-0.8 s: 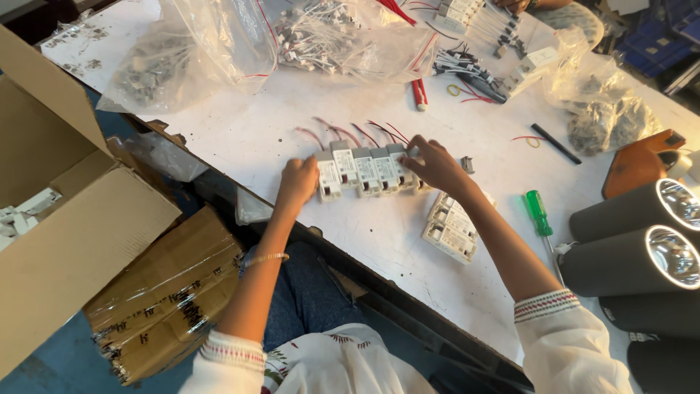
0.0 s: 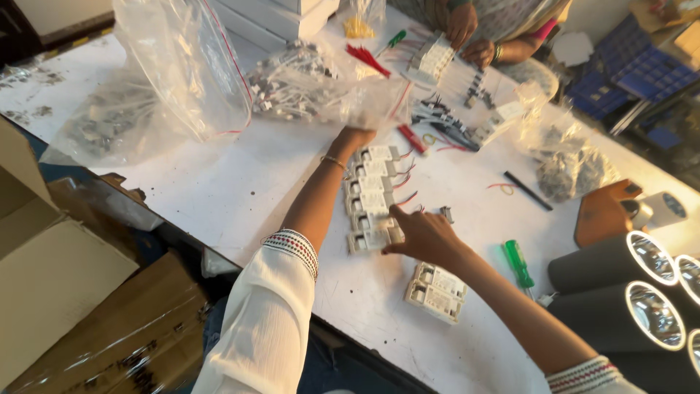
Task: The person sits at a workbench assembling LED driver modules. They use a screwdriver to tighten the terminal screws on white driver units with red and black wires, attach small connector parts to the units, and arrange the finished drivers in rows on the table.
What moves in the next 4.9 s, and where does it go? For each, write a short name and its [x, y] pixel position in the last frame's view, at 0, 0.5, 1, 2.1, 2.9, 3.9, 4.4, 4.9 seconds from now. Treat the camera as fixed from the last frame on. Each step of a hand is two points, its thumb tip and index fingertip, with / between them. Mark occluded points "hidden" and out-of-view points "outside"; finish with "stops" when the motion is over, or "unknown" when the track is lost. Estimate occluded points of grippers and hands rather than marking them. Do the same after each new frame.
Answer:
row of white drivers with red and black wires: [372, 199] [365, 165] stops
white LED driver: [510, 113] [510, 113] [503, 115] [488, 133] [493, 125] [387, 233] [381, 231] [449, 197]
white LED driver: [487, 134] [487, 134] [487, 134] hidden hidden [375, 259] [371, 255] [369, 252]
white LED driver: [494, 127] [494, 127] [494, 127] hidden hidden [381, 249] [375, 245] [436, 210]
white LED driver: [502, 120] [502, 120] [502, 120] hidden hidden [385, 241] [378, 238] [442, 202]
left hand: [390, 124]/[378, 133] [313, 221]/[307, 256] [319, 257]/[310, 292] [322, 264]/[315, 301] [331, 256]/[321, 292] [319, 236]/[316, 271] [317, 235]/[312, 270] [315, 234]/[310, 269]
right hand: [384, 254]/[395, 214] [363, 194]/[380, 179] [512, 130]/[493, 96] [491, 145]/[475, 132] [484, 140]/[489, 121] [387, 259]/[398, 235] [370, 265]/[389, 218] [438, 233]/[451, 194]

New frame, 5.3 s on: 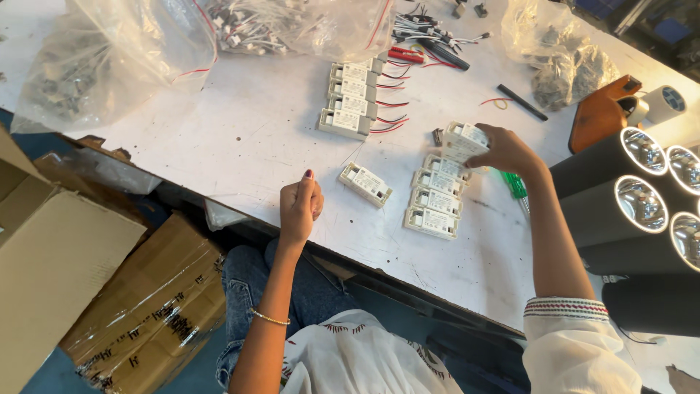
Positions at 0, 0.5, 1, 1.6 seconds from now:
white LED driver: [468, 137] [442, 128] [449, 123] [440, 121]
white LED driver: [459, 153] [431, 164] stops
white LED driver: [464, 146] [435, 138] [442, 133] [436, 150]
right hand: [468, 167]/[472, 131] [438, 160]/[443, 128] [441, 151]/[449, 127] [432, 137]/[446, 111]

